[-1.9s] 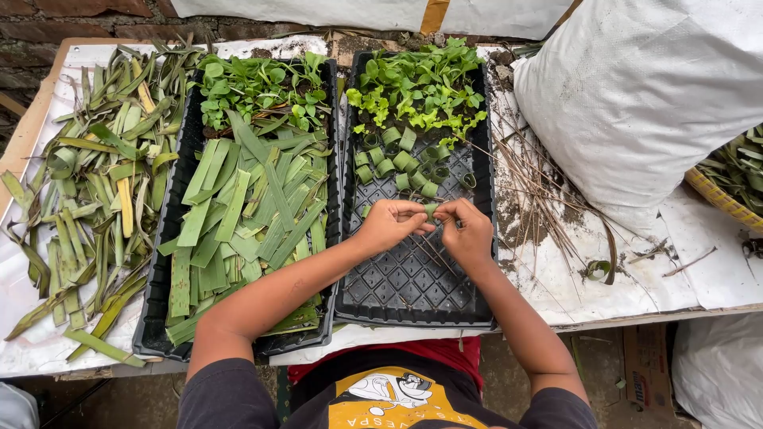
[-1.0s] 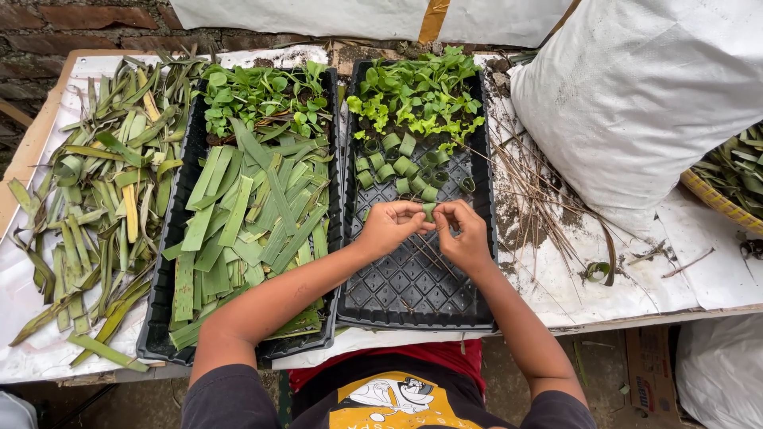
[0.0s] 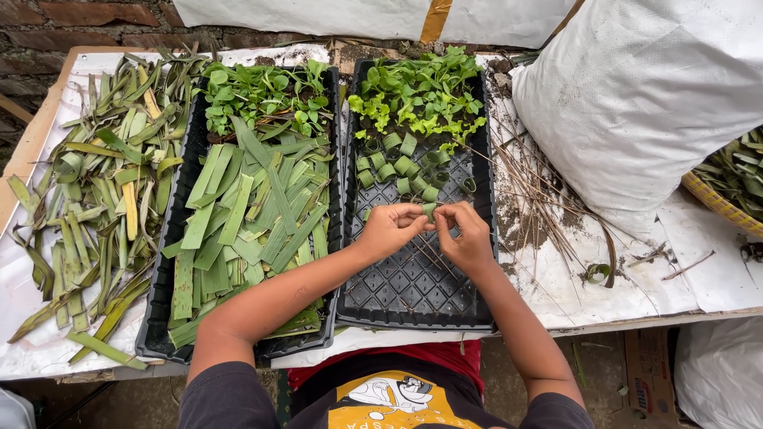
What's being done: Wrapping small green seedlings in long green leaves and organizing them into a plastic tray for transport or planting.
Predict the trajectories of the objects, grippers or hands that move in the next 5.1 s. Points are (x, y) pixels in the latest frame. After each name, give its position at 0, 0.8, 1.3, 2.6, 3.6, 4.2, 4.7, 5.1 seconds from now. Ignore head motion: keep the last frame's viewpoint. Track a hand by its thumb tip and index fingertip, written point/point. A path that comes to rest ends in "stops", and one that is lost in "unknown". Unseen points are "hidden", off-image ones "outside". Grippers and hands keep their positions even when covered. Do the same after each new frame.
rolled green leaf ring: (429, 212) (430, 210) (431, 208) (429, 207) (433, 217) (433, 207) (444, 204) (454, 201)
left hand: (426, 219)/(429, 210) (431, 218)/(435, 209) (431, 219)/(434, 209) (421, 207)/(430, 202) (427, 214)/(433, 211) (424, 212)/(429, 204) (413, 200)/(417, 194) (388, 168)/(396, 164)
right hand: (436, 212)/(435, 211) (438, 214)/(435, 212) (441, 208)/(440, 211) (452, 205)/(451, 200) (440, 208)/(434, 203) (436, 213)/(438, 215) (462, 199)/(461, 181) (455, 207)/(450, 199)

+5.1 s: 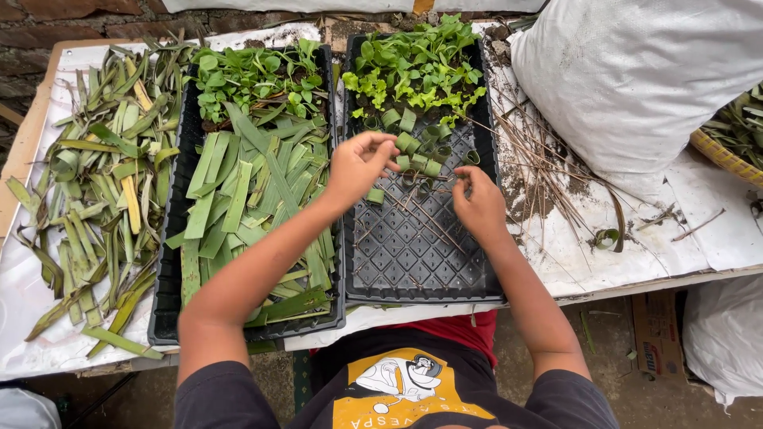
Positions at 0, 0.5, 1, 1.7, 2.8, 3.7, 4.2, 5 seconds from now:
green leaf strip: hidden hidden hidden (256, 143) (442, 174) (431, 176) hidden hidden
left hand: (390, 145)/(397, 140) (302, 190)/(283, 179) (285, 163)/(263, 157) (262, 148)/(267, 139) (445, 181)/(449, 170) (437, 185)/(446, 172) (278, 136)/(284, 115) (269, 154)/(271, 162)
right hand: (459, 182)/(454, 174) (428, 219)/(419, 201) (427, 218)/(419, 201) (427, 216)/(421, 200) (449, 180)/(447, 171) (430, 203)/(427, 195) (425, 207)/(422, 204) (429, 202)/(424, 200)

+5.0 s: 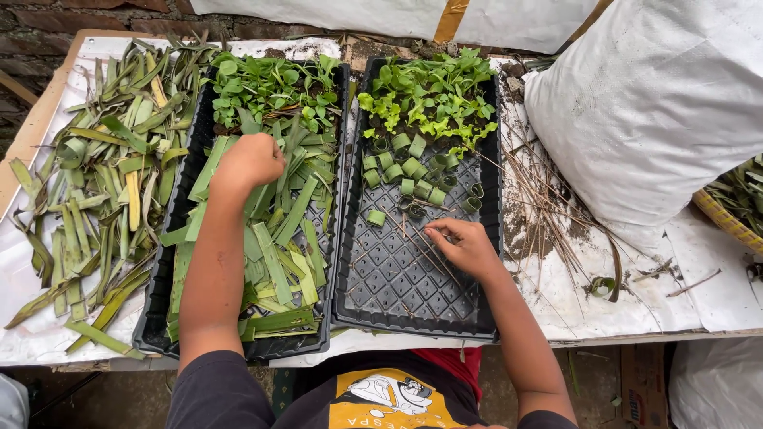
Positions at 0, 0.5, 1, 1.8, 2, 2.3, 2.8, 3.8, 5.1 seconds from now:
pale narrow leaf strip: hidden (287, 158) (414, 189) (267, 175) (226, 171) stops
wide green leaf strip: hidden hidden hidden hidden hidden hidden hidden (259, 119) (448, 215)
left hand: (274, 163)/(275, 170) (287, 146)/(280, 133) (400, 226)/(409, 220) (277, 184)/(268, 182) (305, 190)/(294, 181) (285, 180)/(284, 179) (278, 181)/(260, 151) (268, 133)/(257, 142) (441, 248)/(449, 249)
right hand: (428, 229)/(424, 227) (429, 231)/(423, 229) (439, 226)/(441, 206) (434, 224)/(431, 213) (434, 225)/(429, 216) (433, 224)/(428, 216) (434, 224)/(428, 216) (434, 225)/(428, 219) (458, 218)/(451, 211)

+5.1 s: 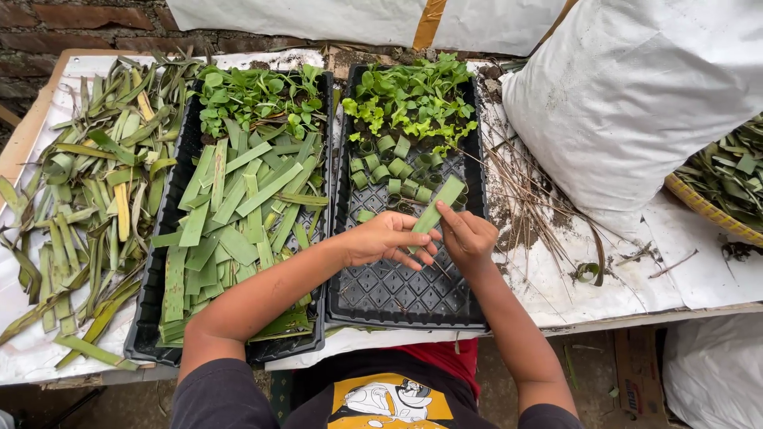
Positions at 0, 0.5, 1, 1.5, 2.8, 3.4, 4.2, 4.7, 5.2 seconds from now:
wide green leaf strip: (435, 209) (430, 222) (430, 225) (425, 226) (428, 218) (430, 212) (423, 219) (419, 214) (418, 214)
left hand: (430, 239)/(438, 241) (426, 229)/(444, 229) (429, 245)/(441, 228) (427, 233)/(436, 223) (418, 212)/(422, 211) (418, 217)/(425, 215) (420, 233)/(423, 232) (414, 227)/(417, 224) (414, 236)/(418, 224)
right hand: (445, 212)/(437, 205) (432, 219)/(429, 211) (424, 228)/(424, 221) (424, 229)/(420, 225) (442, 221)/(440, 236) (450, 210)/(439, 219) (427, 214)/(429, 209) (420, 210)/(423, 216) (418, 212)/(425, 213)

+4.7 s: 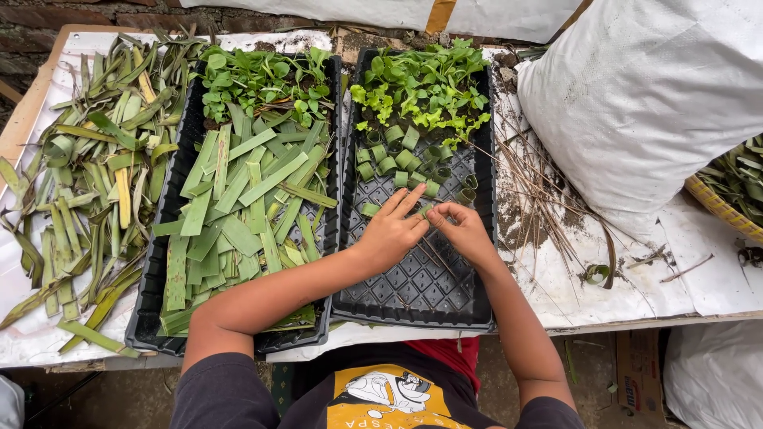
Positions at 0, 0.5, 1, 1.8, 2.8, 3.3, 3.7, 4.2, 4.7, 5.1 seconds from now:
wide green leaf strip: (426, 211) (424, 210) (446, 206) (429, 217) (437, 212) (446, 210) (443, 215) (446, 218) (439, 216) (437, 218)
left hand: (420, 224)/(423, 221) (419, 233)/(424, 221) (430, 231)/(442, 221) (421, 215)/(432, 202) (431, 211)/(437, 200) (435, 224)/(438, 207) (441, 227)/(444, 220) (440, 231)/(445, 223) (432, 222)/(439, 218) (438, 223)/(442, 222)
right hand: (427, 207)/(429, 213) (425, 209)/(432, 209) (454, 196)/(450, 207) (429, 215)/(432, 224) (439, 214)/(441, 218) (445, 218)/(453, 215) (444, 222)/(451, 220) (442, 229)/(454, 222) (437, 233)/(451, 209) (434, 229)/(443, 210)

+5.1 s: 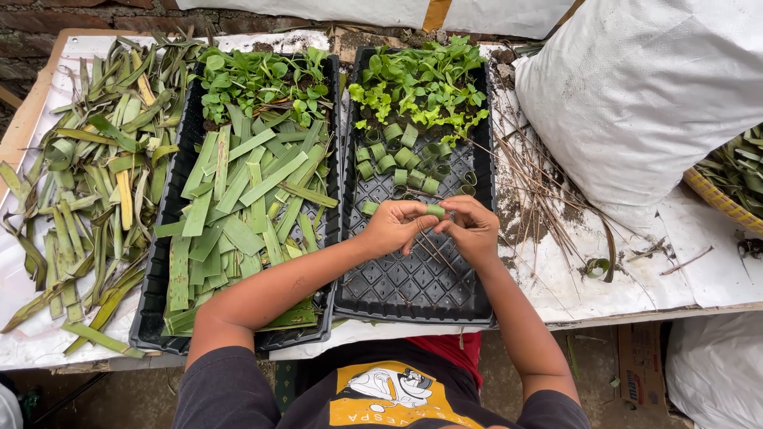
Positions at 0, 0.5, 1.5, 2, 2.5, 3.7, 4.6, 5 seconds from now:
wide green leaf strip: (435, 212) (429, 206) (432, 211) (427, 205) (434, 174) (430, 219) (432, 203) (435, 220)
left hand: (437, 216)/(440, 215) (432, 209)/(435, 209) (423, 202)/(438, 204) (426, 201)/(432, 189) (425, 206)/(432, 198) (433, 214)/(440, 204) (429, 209)/(425, 217) (435, 228)/(435, 227)
right hand: (433, 223)/(441, 204) (450, 222)/(457, 198) (441, 208)/(440, 202) (441, 214)/(437, 224) (445, 211)/(452, 198) (432, 225)/(437, 244) (443, 213)/(438, 216) (442, 212)/(438, 210)

